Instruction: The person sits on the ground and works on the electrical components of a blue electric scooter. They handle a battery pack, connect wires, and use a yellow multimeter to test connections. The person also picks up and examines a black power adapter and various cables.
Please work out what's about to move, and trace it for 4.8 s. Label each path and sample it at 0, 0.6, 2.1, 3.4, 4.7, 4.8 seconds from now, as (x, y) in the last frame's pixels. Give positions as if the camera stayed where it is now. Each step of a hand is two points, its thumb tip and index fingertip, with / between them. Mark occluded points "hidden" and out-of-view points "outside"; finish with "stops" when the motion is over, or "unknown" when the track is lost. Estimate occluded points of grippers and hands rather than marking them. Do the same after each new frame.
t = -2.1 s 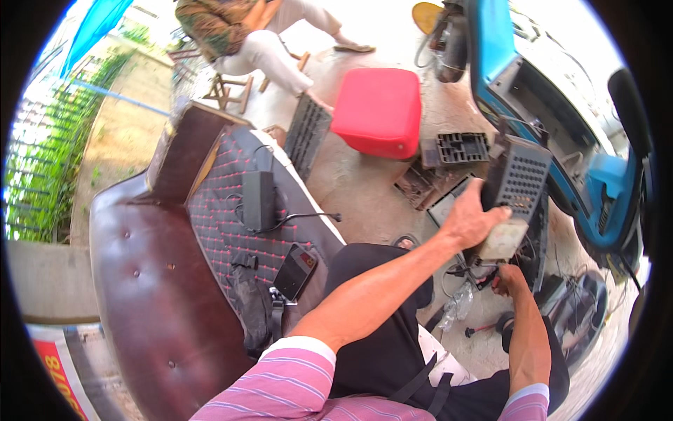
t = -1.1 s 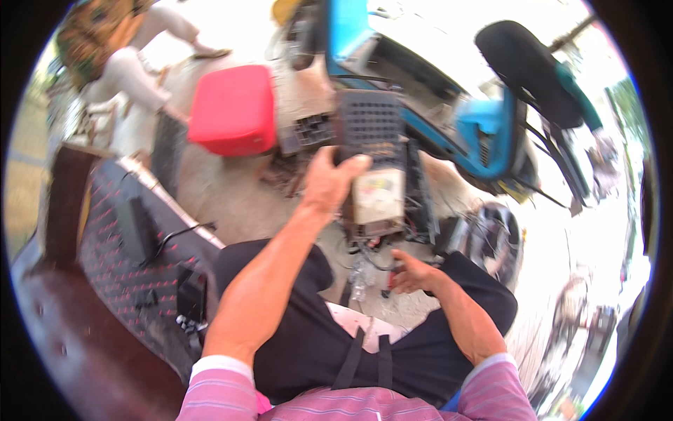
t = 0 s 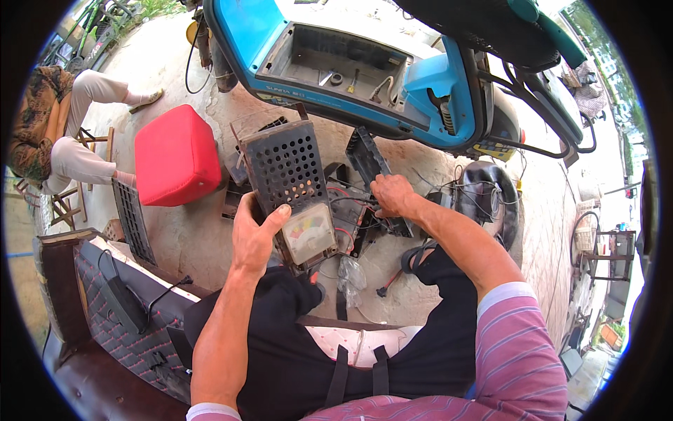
perforated metal battery tester with dial: (291, 189) (290, 187) hidden hidden outside outside
left hand: (286, 207)/(274, 193) (275, 200)/(269, 189) (102, 374)/(103, 365) (346, 282)/(346, 254) (404, 270)/(395, 250) (403, 270)/(394, 249)
right hand: (379, 213)/(380, 191) (392, 244)/(397, 206) (387, 320)/(390, 296) (386, 318)/(388, 304) (391, 313)/(391, 296) (391, 312)/(390, 295)

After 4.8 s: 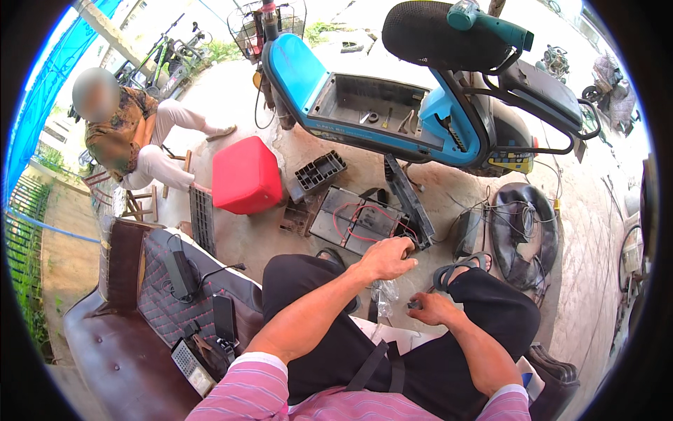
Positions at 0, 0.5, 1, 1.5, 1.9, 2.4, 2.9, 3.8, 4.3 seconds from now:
left hand: (415, 264)/(410, 249) (411, 263)/(406, 248) (409, 264)/(405, 248) (406, 265)/(402, 250) (406, 264)/(402, 250) (404, 264)/(401, 248) (356, 192)/(331, 182) (326, 175)/(296, 168) (214, 179)/(188, 140)

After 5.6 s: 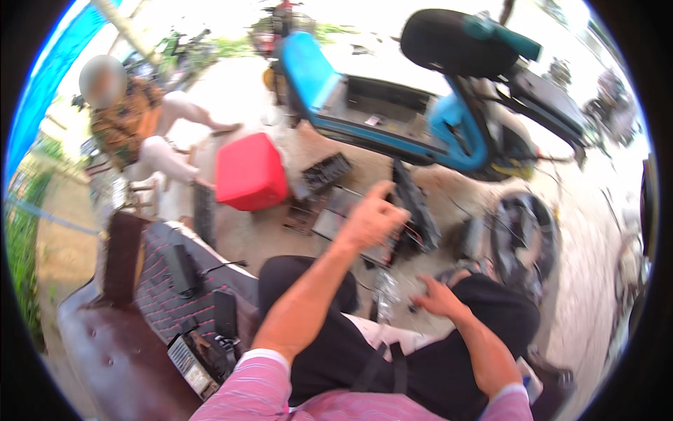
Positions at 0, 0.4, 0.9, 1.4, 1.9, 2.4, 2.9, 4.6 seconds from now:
dusty black battery case lid: (416, 206) (416, 206) (416, 206) (416, 206) (416, 206) (416, 206) (416, 206) (393, 200)
left hand: (405, 215)/(395, 195) (382, 221)/(379, 209) (376, 231)/(351, 212) (400, 238)/(400, 174) (418, 301)/(315, 145) (424, 324)/(442, 295) (411, 298)/(416, 277) (382, 234)/(370, 237)
right hand: (415, 298)/(422, 280) (488, 240)/(449, 243) (481, 240)/(452, 236) (476, 241)/(455, 238) (465, 244)/(449, 242) (447, 254)/(437, 259) (450, 248)/(439, 259) (410, 247)/(406, 246)

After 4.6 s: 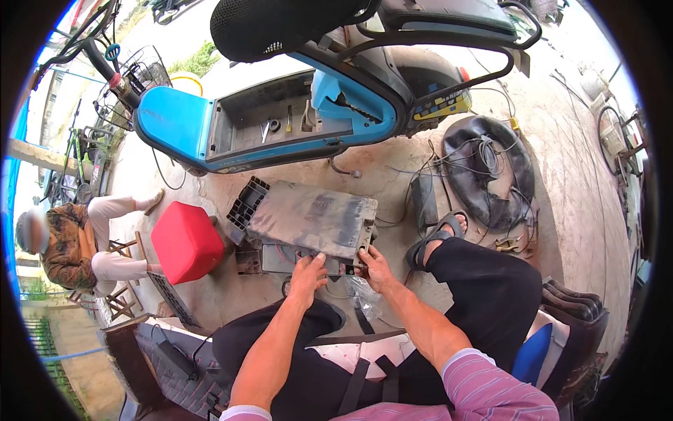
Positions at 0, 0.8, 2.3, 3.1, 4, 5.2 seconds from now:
dusty black battery case lid: (312, 219) (304, 218) (248, 230) (261, 223) (247, 224) (324, 196)
left hand: (321, 255)/(315, 257) (313, 258)/(316, 253) (322, 254)/(317, 249) (320, 249)/(320, 244) (326, 242)/(324, 237) (347, 251)/(342, 244)
right hand: (361, 249)/(357, 248) (376, 226)/(382, 217) (361, 253)/(368, 249) (359, 259)/(368, 253) (361, 255)/(370, 249) (374, 235)/(376, 225)

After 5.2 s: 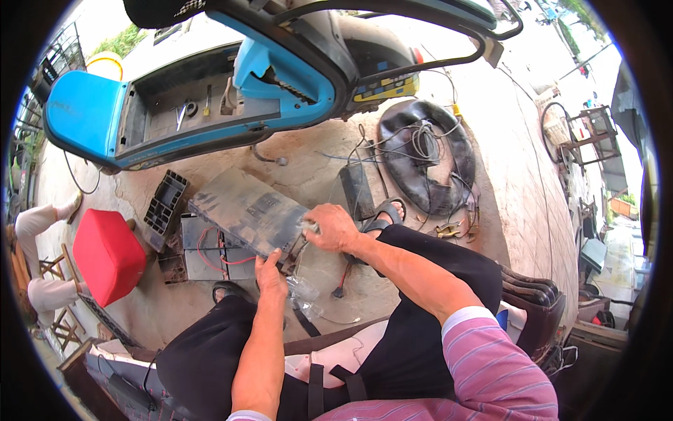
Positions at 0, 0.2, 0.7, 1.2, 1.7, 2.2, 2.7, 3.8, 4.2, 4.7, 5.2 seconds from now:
left hand: (279, 250)/(272, 242) (280, 248)/(274, 242) (276, 251)/(271, 245) (276, 251)/(272, 246) (278, 254)/(273, 247) (276, 256)/(273, 251) (273, 256)/(271, 260) (277, 256)/(272, 255) (269, 259)/(266, 254) (336, 312)/(310, 268) (337, 395)/(372, 362)
right hand: (308, 232)/(309, 220) (352, 200)/(355, 191) (358, 206)/(377, 190) (354, 196)/(355, 193) (354, 201)/(355, 196) (349, 206)/(353, 202) (348, 206)/(351, 201) (368, 195)/(369, 200) (371, 201)/(380, 198) (359, 291)/(293, 260) (362, 229)/(348, 211)

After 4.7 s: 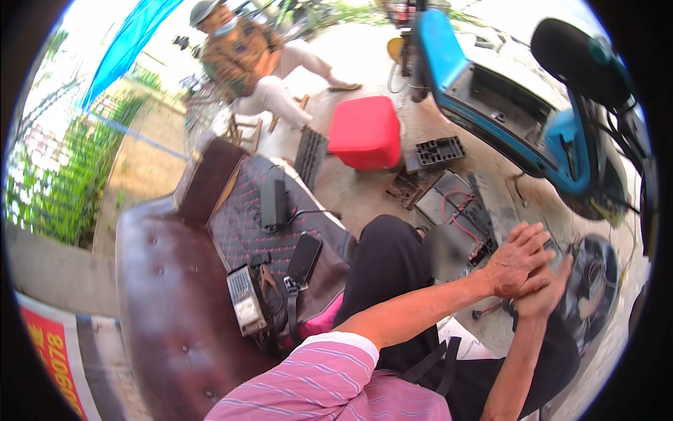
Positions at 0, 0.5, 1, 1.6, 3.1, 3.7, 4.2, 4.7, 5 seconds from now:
black ribbed power adapter with black cables: (273, 203) (273, 203) (273, 203) (280, 203) (533, 165) (468, 43) (495, 173) (476, 183) (518, 212)
left hand: (542, 274)/(548, 241) (518, 309)/(532, 319) (323, 216)/(312, 202) (292, 218)/(268, 213) (415, 238)/(506, 139) (417, 172)/(516, 49) (455, 196)/(473, 163) (445, 263)/(481, 194) (504, 250)/(518, 204)
right hand: (572, 256)/(557, 221) (562, 263)/(557, 253) (536, 276)/(525, 276) (527, 292)/(518, 293) (517, 275)/(520, 264) (518, 286)/(505, 266) (558, 300)/(564, 259) (562, 267)/(553, 260) (548, 293)/(524, 300)

